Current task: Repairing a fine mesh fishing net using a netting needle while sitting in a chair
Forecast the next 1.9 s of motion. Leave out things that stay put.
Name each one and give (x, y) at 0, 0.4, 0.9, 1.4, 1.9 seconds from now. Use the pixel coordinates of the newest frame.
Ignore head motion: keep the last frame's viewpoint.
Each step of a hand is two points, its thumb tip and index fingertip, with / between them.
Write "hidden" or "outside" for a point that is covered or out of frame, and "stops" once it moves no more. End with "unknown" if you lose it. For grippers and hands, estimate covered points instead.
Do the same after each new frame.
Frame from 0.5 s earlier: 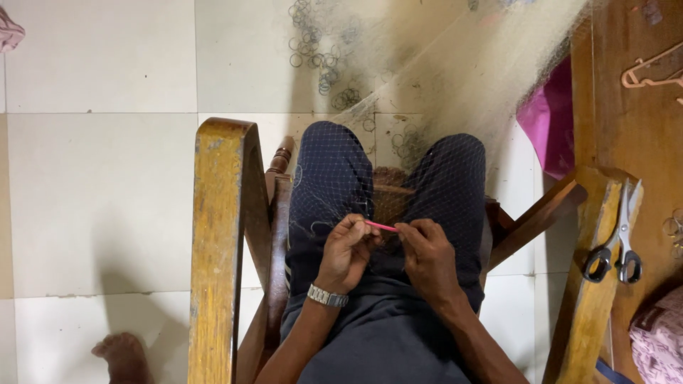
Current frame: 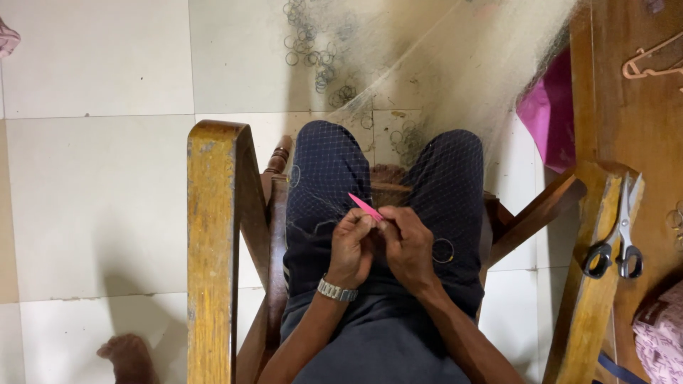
pink netting needle: (370, 210) (363, 201) (372, 216) (345, 172) (346, 179)
fine mesh fishing net: (440, 96) (437, 93) (431, 90) stops
right hand: (382, 222)/(381, 211) (375, 215)/(371, 207) (357, 194)/(368, 191) (340, 175)/(350, 175) (343, 188)/(338, 175)

